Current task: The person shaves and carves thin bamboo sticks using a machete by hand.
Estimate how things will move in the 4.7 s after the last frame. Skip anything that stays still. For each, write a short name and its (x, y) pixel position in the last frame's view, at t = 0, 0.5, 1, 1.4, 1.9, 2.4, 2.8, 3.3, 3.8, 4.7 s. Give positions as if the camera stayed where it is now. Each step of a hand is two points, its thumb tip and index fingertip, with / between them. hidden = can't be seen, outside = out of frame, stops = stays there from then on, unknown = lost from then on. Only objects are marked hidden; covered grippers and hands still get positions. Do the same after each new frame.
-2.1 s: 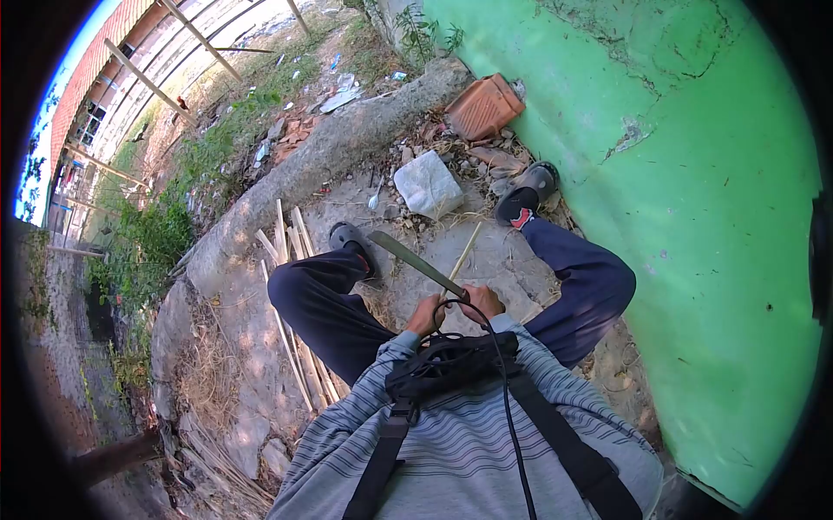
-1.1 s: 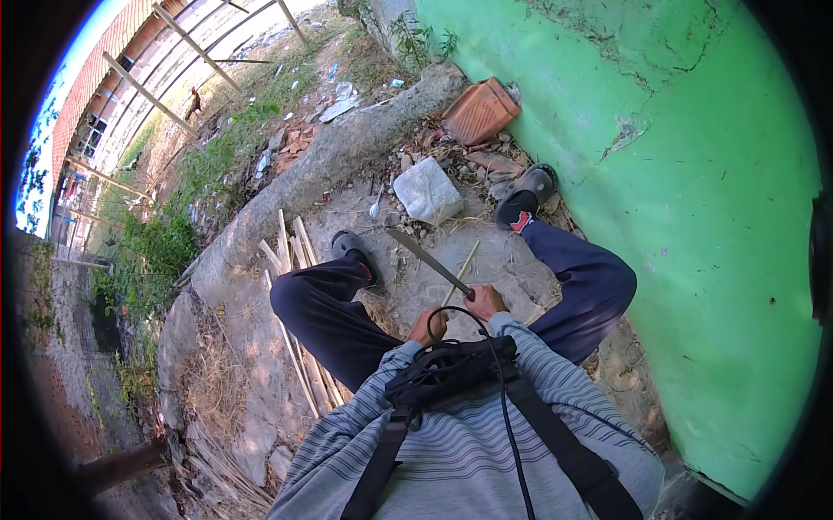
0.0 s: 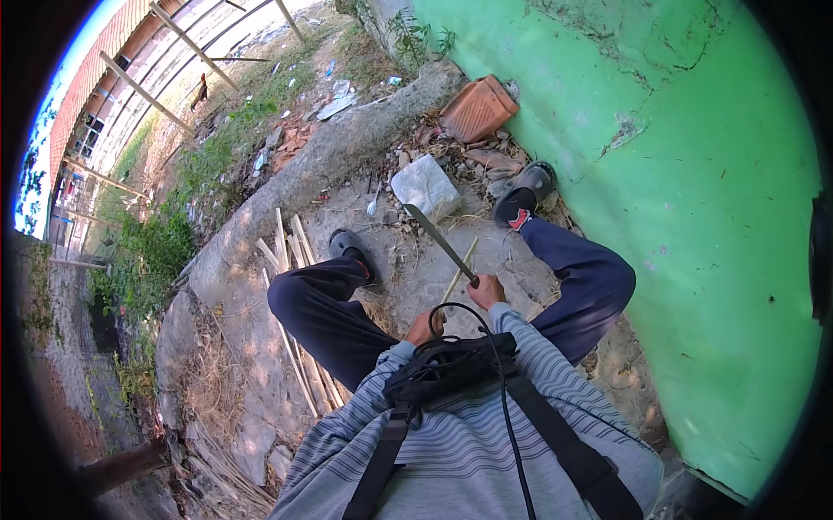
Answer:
machete: (445, 246) (437, 251) (449, 242) (452, 237) (458, 229) (475, 228) (467, 228) (420, 269) (427, 275) (420, 278)
left hand: (442, 316)/(442, 317) (441, 320)/(439, 318) (437, 325)/(434, 334) (436, 333)/(434, 335) (435, 333)/(432, 332) (441, 337)/(436, 334) (439, 311)/(436, 322) (443, 305)/(439, 309) (438, 311)/(435, 311) (438, 309)/(436, 319)
right hand: (468, 285)/(473, 282) (467, 287)/(470, 282) (476, 279)/(478, 275) (477, 275)/(480, 273) (477, 270)/(482, 270) (487, 270)/(493, 272) (478, 278)/(486, 277) (453, 303)/(460, 298) (457, 308)/(465, 306) (456, 310)/(461, 309)

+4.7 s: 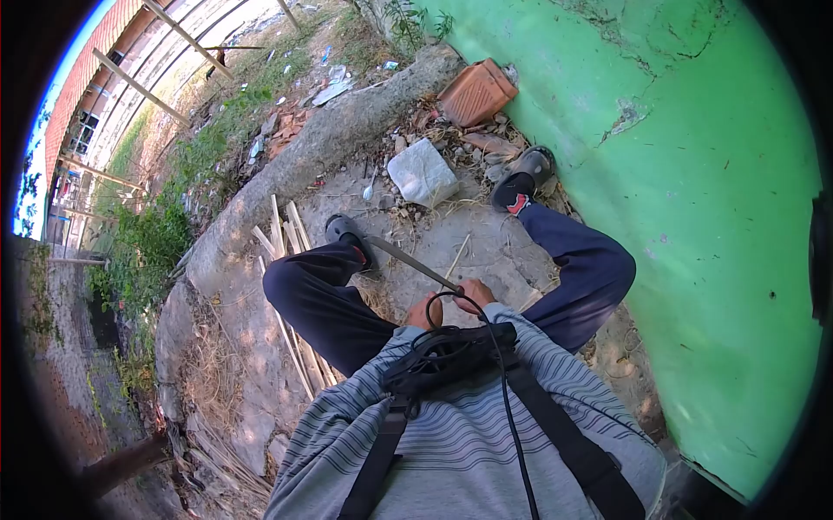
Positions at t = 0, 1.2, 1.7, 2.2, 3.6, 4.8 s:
machete: (416, 264) (425, 257) (427, 259) (433, 253) (427, 259) (440, 243)
thin bamboo stick: (441, 287) (441, 291) (441, 291) (320, 339) (393, 333) (390, 325)

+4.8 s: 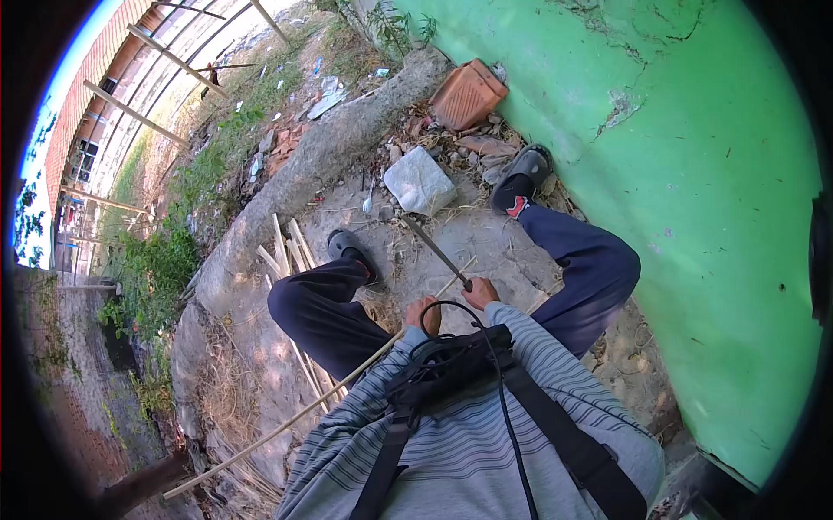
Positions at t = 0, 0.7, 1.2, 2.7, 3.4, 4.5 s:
thin bamboo stick: (394, 339) (367, 351) (362, 353) (373, 335) (381, 340) (379, 351)
left hand: (433, 304)/(429, 308) (408, 317)/(405, 320) (405, 321)/(401, 322) (419, 290)/(418, 293) (427, 292)/(422, 293) (430, 306)/(424, 306)
right hand: (462, 291)/(468, 288) (460, 286)/(466, 284) (459, 285)/(464, 282) (454, 294)/(464, 296) (452, 305)/(459, 303) (455, 302)/(463, 299)

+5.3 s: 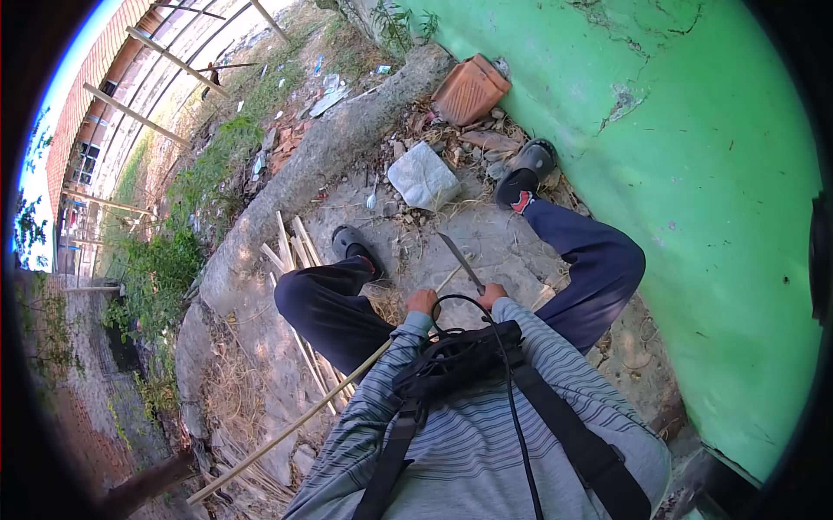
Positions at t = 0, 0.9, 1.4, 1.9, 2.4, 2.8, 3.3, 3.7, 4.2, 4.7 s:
machete: (465, 264) (466, 264) (465, 263) (457, 255) (431, 264) (426, 273) (424, 269) (440, 262) stops
right hand: (477, 299)/(483, 299) (482, 299)/(490, 292) (481, 299)/(488, 294) (474, 293)/(482, 289) (458, 302)/(466, 297) (466, 302)/(465, 296) (466, 301)/(464, 295) (477, 297)/(477, 290) stops

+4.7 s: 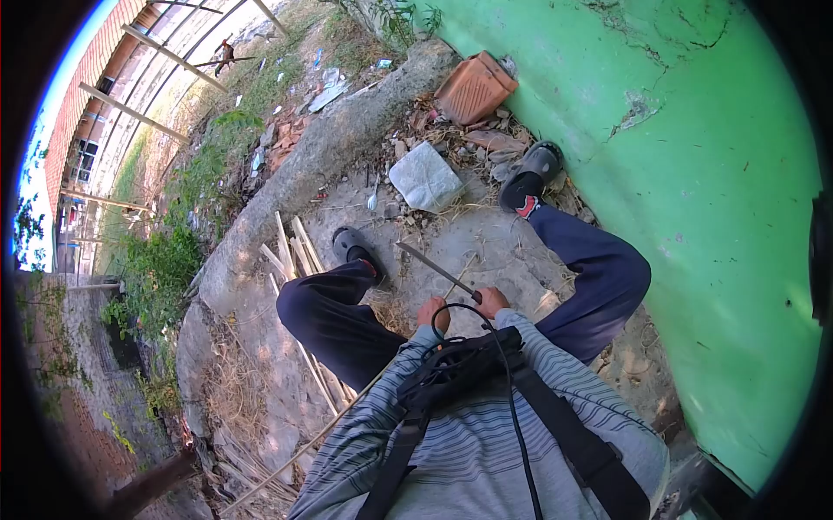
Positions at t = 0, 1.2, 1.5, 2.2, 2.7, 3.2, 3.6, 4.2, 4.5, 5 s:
machete: (441, 270) (449, 247) (463, 237) (562, 182) (658, 213) (607, 209) (591, 207) (565, 205) (560, 194) (526, 187)
thin bamboo stick: (389, 363) (376, 364) (362, 374) (339, 252) (424, 220) (420, 216) (392, 190) (430, 200) (428, 200) (408, 187)
left hand: (440, 306)/(438, 307) (419, 320)/(415, 319) (408, 335)/(402, 333) (323, 258)/(325, 254) (427, 224)/(428, 217) (432, 232)/(425, 214) (412, 201)/(392, 182) (444, 211)/(423, 189) (446, 205)/(431, 187) (430, 205)/(399, 167)
right hand: (476, 305)/(476, 298) (472, 289)/(475, 283) (482, 282)/(484, 276) (548, 242)/(516, 228) (613, 274)/(594, 242) (567, 275)/(563, 262) (534, 283)/(534, 269) (527, 265)/(527, 251) (523, 270)/(529, 257) (492, 297)/(508, 274)

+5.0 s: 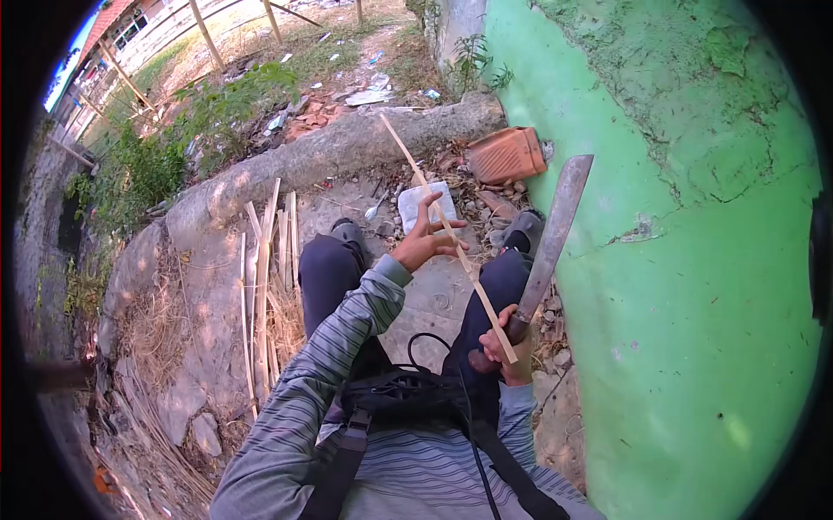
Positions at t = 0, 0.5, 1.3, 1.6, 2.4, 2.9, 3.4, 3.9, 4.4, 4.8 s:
machete: (547, 257) (498, 246) (526, 246) (524, 245) (510, 241) (438, 208) (327, 237) (302, 252) (301, 247) (302, 240)
thin bamboo stick: (441, 216) (440, 221) (395, 230) (348, 242) (309, 243) (324, 244) (363, 245) (374, 241) (370, 239) hidden
left hand: (455, 240)/(439, 195) (449, 233)/(454, 239) (400, 281)/(411, 287) (327, 315)/(336, 289) (246, 279)/(246, 257) (170, 320)/(254, 278) (250, 316)/(284, 314) (297, 325)/(306, 325) (274, 316)/(294, 324) unknown
right hand: (484, 337)/(503, 322) (460, 341)/(467, 309) (489, 323)/(486, 303) (492, 320)/(488, 314) (484, 318)/(481, 316) (448, 304)/(448, 303) (384, 328)/(399, 321) (368, 324)/(381, 315) (363, 316)/(375, 311) (360, 313)/(371, 305)

